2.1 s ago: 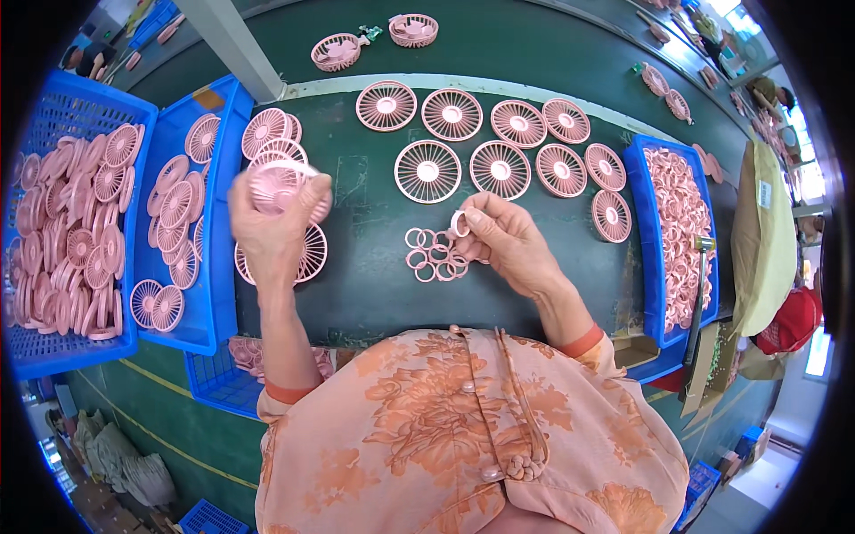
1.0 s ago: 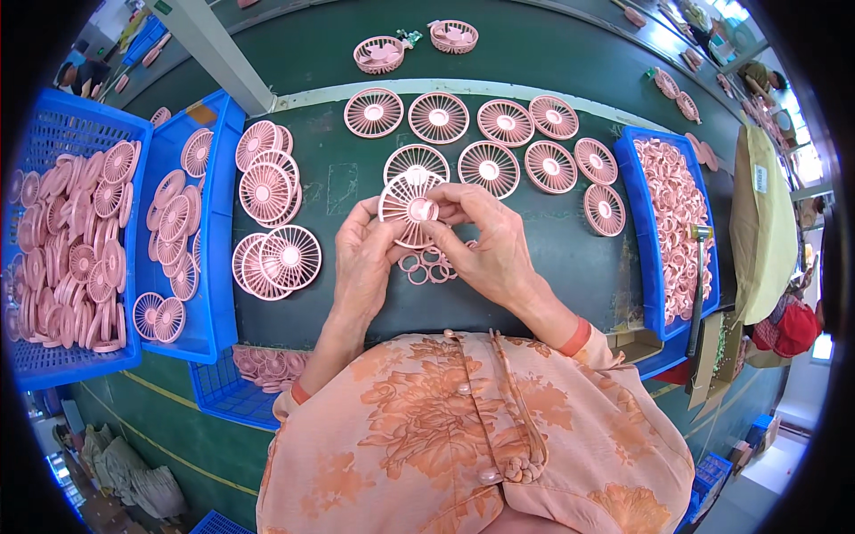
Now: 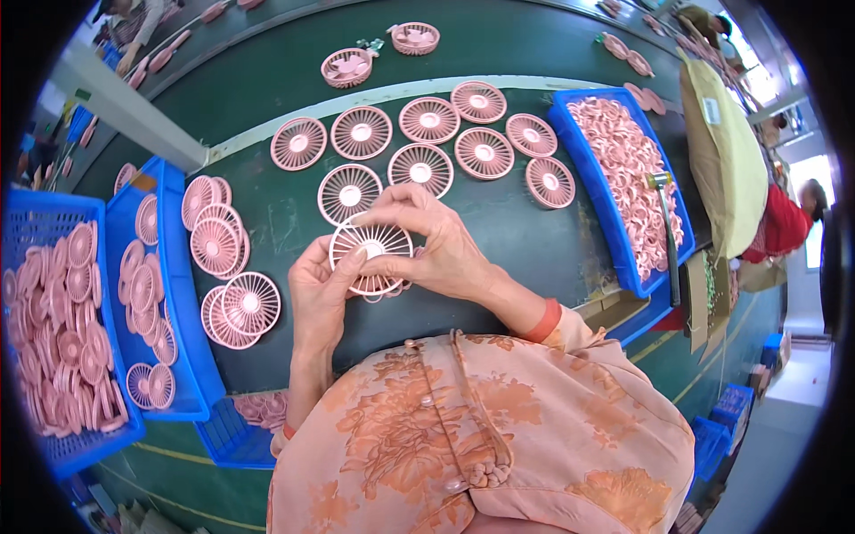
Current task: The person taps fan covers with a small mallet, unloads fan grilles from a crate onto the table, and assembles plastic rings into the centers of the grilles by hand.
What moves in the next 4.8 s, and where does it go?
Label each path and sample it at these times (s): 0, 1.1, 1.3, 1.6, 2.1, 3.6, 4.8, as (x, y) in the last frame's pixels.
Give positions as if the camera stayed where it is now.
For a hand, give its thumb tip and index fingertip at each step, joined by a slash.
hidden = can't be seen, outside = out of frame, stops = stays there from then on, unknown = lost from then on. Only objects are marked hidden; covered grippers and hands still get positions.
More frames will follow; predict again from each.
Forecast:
pink fan grille: (371, 252) (511, 223) stops
pink fan grille: (215, 246) (215, 246) (215, 241) (201, 238) (219, 237) (339, 275) (375, 245)
left hand: (359, 251)/(357, 238) (257, 254)/(210, 228) (237, 238)/(184, 214) (226, 229)/(176, 213) (246, 242)/(193, 214) (313, 253)/(358, 237) (368, 253)/(373, 238)
right hand: (372, 259)/(364, 222) (471, 255)/(470, 231) (421, 274)/(416, 257) (426, 267)/(422, 256) (516, 168)/(514, 170) (410, 258)/(391, 234) (389, 250)/(388, 231)

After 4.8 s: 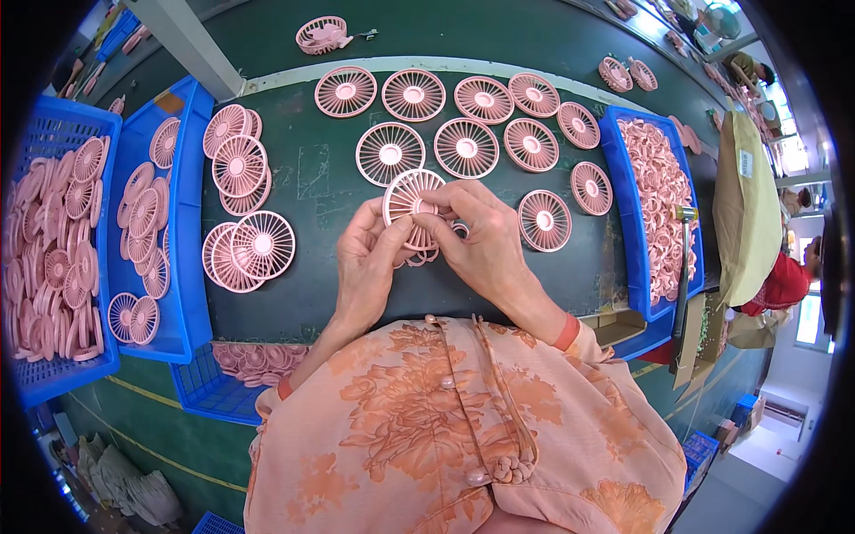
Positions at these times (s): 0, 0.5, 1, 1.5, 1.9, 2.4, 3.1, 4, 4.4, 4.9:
pink fan grille: (415, 208) (424, 227) (540, 242) (603, 245) stops
pink fan grille: (239, 166) (239, 166) (239, 166) (239, 166) (239, 166) (230, 161) (409, 209) (428, 243) (431, 256) (441, 248)
small pink plastic ring: (423, 208) (425, 226) hidden hidden hidden hidden hidden hidden hidden hidden
small pink plastic ring: hidden hidden hidden (458, 234) (461, 236) (460, 231) (449, 226) (427, 243) (431, 245) (437, 247)
left hand: (401, 216)/(407, 202) (411, 225)/(410, 215) (494, 250)/(492, 214) (374, 226)/(362, 195) (285, 186)/(259, 162) (251, 163)/(222, 144) (380, 201)/(398, 197) (401, 219)/(417, 230) (418, 223)/(427, 235) (421, 221)/(433, 227)
right hand: (424, 217)/(427, 198) (427, 235)/(429, 200) (534, 249)/(539, 232) (539, 249)/(547, 219) (460, 249)/(467, 242) (471, 235)/(465, 223) (454, 237)/(447, 210) (432, 261)/(423, 245) (440, 277)/(424, 264) (444, 266)/(433, 250)

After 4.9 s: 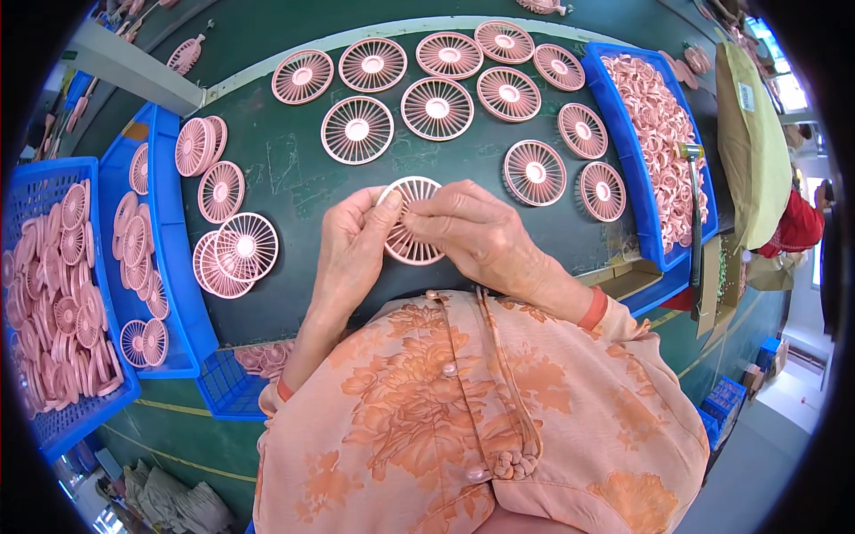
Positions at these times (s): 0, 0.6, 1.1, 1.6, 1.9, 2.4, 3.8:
pink fan grille: (415, 220) (419, 220) (432, 232) (428, 220) (421, 219) (419, 228) (552, 219)
small pink plastic ring: (415, 219) (422, 221) (433, 230) (428, 218) hidden hidden hidden
left hand: (394, 194)/(411, 198) (408, 203)/(416, 190) (430, 230)/(427, 201) (421, 222)/(419, 194) (408, 213)/(417, 190) (406, 217)/(416, 199) (473, 237)/(487, 220)
right hand: (427, 238)/(411, 222) (425, 236)/(421, 212) (434, 223)/(419, 206) (433, 227)/(428, 196) (430, 235)/(420, 208) (427, 242)/(415, 223) (516, 204)/(518, 186)

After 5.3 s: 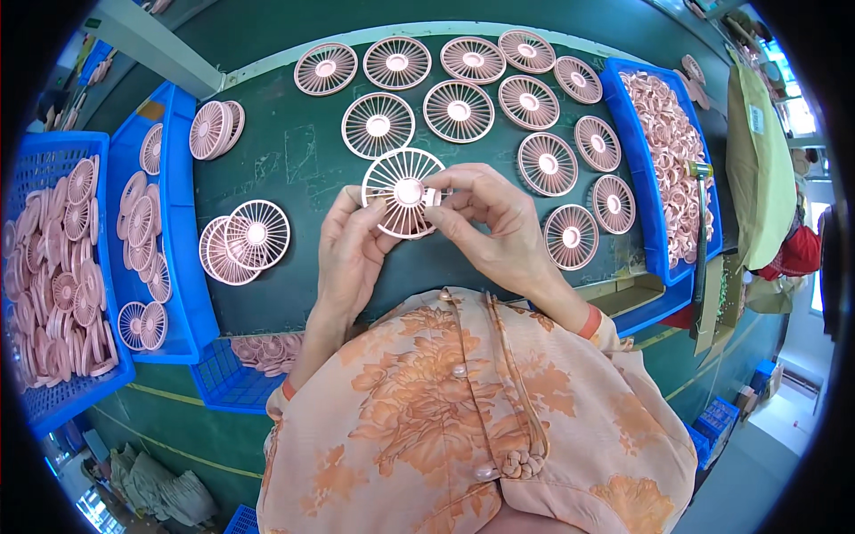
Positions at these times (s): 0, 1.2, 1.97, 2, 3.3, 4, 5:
pink fan grille: (406, 192) (440, 217) (494, 174) stops
pink fan grille: (207, 129) (207, 129) (207, 129) (207, 129) (205, 138) (339, 180) (429, 295)
small pink plastic ring: (432, 198) (441, 216) hidden hidden hidden hidden hidden
small pink plastic ring: hidden hidden hidden hidden (439, 214) (423, 207) (428, 263)
left hand: (374, 201)/(383, 193) (434, 205)/(437, 190) (499, 199)/(516, 176) (497, 202)/(511, 179) (229, 136)/(187, 122) (316, 169)/(329, 161) (410, 261)/(418, 243)
right hand: (433, 214)/(428, 184) (444, 235)/(440, 206) (442, 242)/(442, 220) (442, 246)/(441, 223) (431, 208)/(429, 196) (424, 218)/(414, 192) (436, 276)/(430, 260)

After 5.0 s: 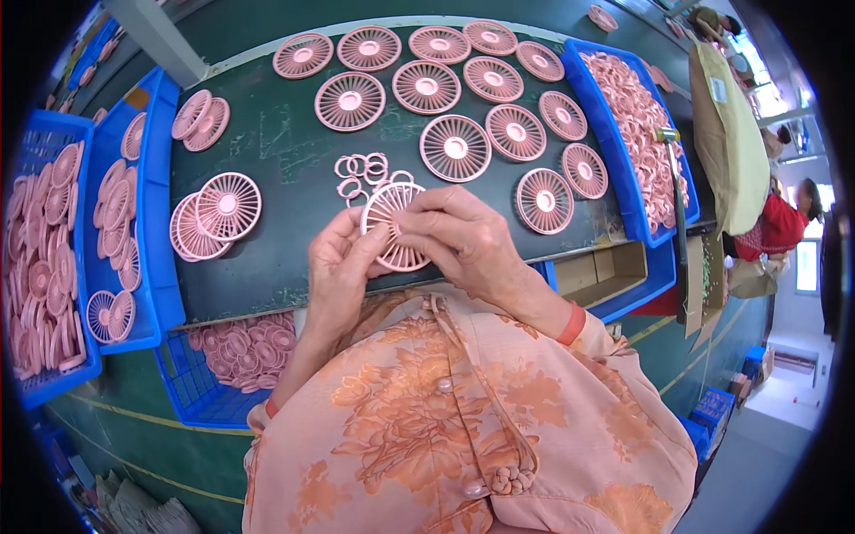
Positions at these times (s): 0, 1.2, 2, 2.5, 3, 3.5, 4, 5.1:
pink fan grille: (399, 227) (481, 215) stops
pink fan grille: (227, 206) (227, 206) (276, 207) (333, 207) (351, 211) (293, 206) (251, 81) (234, 81)
pink fan grille: (191, 113) (191, 113) (191, 113) (191, 113) (191, 113) (191, 113) (191, 113) (213, 124)
small pink plastic ring: hidden (404, 181) (384, 211) (350, 204) (357, 210) hidden hidden hidden
small pink plastic ring: hidden hidden hidden hidden hidden hidden (317, 184) (364, 202)
left hand: (381, 226)/(389, 209) (376, 224)/(368, 204) (283, 205)/(264, 194) (310, 205)/(324, 195) (335, 214)/(343, 204) (301, 208)/(293, 197) (258, 93)/(251, 87) (226, 135)/(191, 108)
right hand: (409, 239)/(402, 220) (414, 192)/(414, 182) (384, 208)/(372, 197) (357, 217)/(346, 188) (364, 219)/(360, 200) (337, 217)/(323, 186) (321, 192)/(322, 183) (356, 198)/(348, 190)

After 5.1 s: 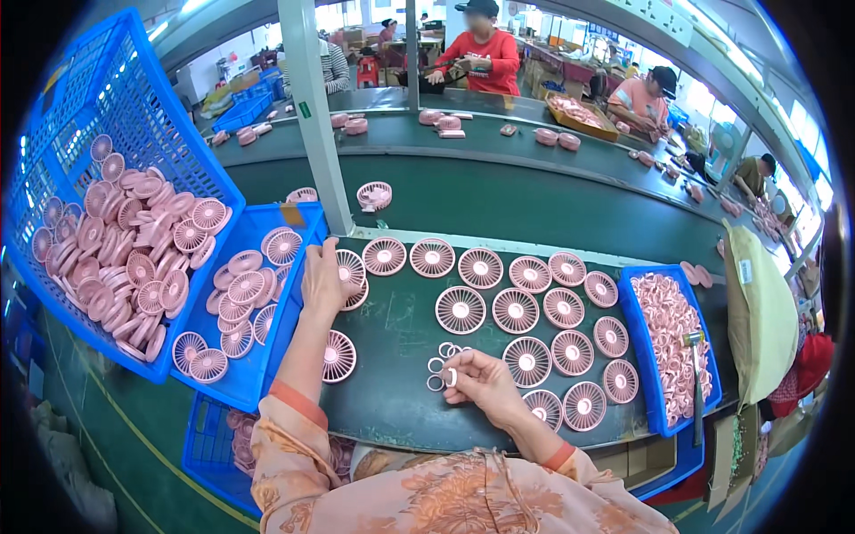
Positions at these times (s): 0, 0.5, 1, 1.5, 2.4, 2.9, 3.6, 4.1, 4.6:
pink fan grille: (346, 272) (405, 350) (425, 375) (427, 395) (430, 385) (395, 291) stops
pink fan grille: (333, 356) (333, 356) (333, 356) (333, 356) (333, 356) (333, 356) (335, 344) (386, 371) (411, 371)
small pink plastic ring: (450, 378) (445, 363) (429, 375) hidden hidden hidden hidden hidden hidden
left hand: (352, 285)/(332, 249) (392, 340)/(395, 339) (405, 368)/(421, 366) (414, 372)/(427, 379) (429, 369)/(433, 362) (399, 297)/(396, 286) (352, 364)/(331, 310) (389, 347)/(384, 351) (400, 354)/(403, 355)
right hand: (445, 374)/(440, 366) (448, 366)/(442, 348) (430, 384)/(430, 368) (432, 404)/(426, 391) (432, 399)/(429, 381) (443, 340)/(448, 334) (465, 333)/(462, 334) (483, 334)/(475, 338) (475, 340)/(464, 339)

